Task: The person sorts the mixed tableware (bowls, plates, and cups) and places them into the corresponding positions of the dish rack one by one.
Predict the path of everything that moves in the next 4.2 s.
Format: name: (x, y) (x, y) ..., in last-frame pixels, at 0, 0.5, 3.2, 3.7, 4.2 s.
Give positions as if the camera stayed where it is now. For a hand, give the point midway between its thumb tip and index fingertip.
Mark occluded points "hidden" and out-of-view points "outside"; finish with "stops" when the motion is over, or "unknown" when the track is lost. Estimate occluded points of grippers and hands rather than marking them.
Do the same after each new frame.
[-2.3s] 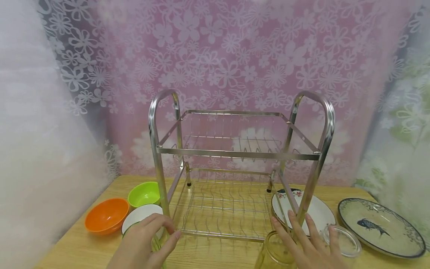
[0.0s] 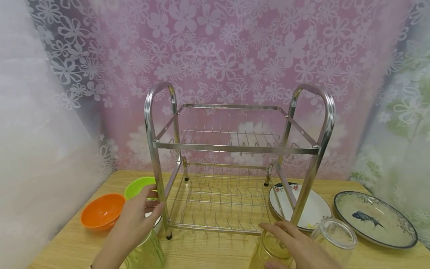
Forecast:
amber translucent cup: (270, 252) (270, 252) hidden hidden (249, 239)

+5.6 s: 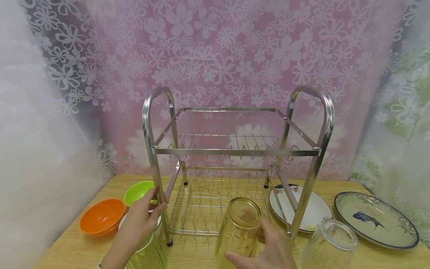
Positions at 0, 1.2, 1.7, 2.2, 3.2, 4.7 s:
amber translucent cup: (239, 233) (229, 228) (227, 221) (232, 216) (239, 203) (241, 195)
right hand: (237, 235) (228, 222) (225, 215) (231, 212) (238, 199) (241, 188)

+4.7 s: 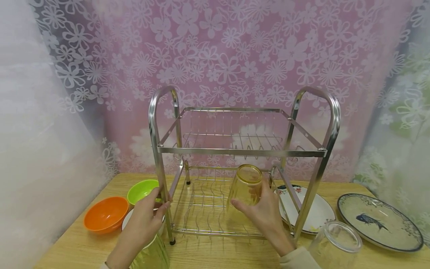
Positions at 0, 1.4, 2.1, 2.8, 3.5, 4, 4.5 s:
amber translucent cup: (245, 195) (247, 190) (249, 182) (250, 178) (249, 175) stops
right hand: (244, 188) (249, 183) (252, 175) (256, 180) (257, 180) (257, 181) (260, 186)

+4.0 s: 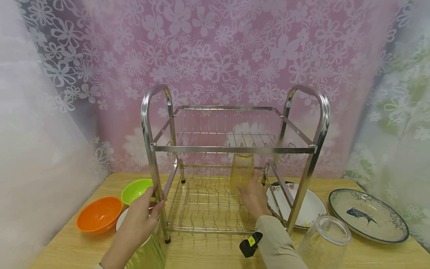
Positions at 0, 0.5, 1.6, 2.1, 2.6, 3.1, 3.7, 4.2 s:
right hand: (251, 179) (254, 183) (245, 164) (247, 161) (247, 160) (246, 155) (247, 156) (250, 156)

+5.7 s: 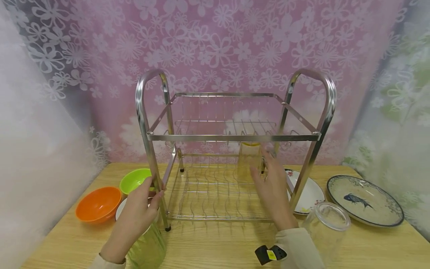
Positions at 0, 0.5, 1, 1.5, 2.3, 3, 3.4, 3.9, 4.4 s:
clear colorless cup: (324, 231) (324, 231) (324, 231) (324, 231) (321, 232) (317, 231) (317, 230) (309, 231) (299, 226)
right hand: (261, 156) (268, 172) (269, 187) (301, 222) (333, 228) (320, 226) (318, 224) (308, 226) (298, 220)

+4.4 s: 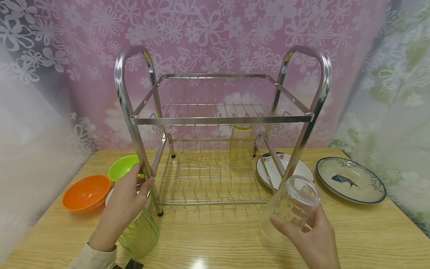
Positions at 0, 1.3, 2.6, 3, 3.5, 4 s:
clear colorless cup: (290, 209) (250, 201) (216, 161) (214, 161) (217, 153) (217, 150)
right hand: (289, 203) (245, 195) (214, 159) (214, 159) (220, 154) (220, 150)

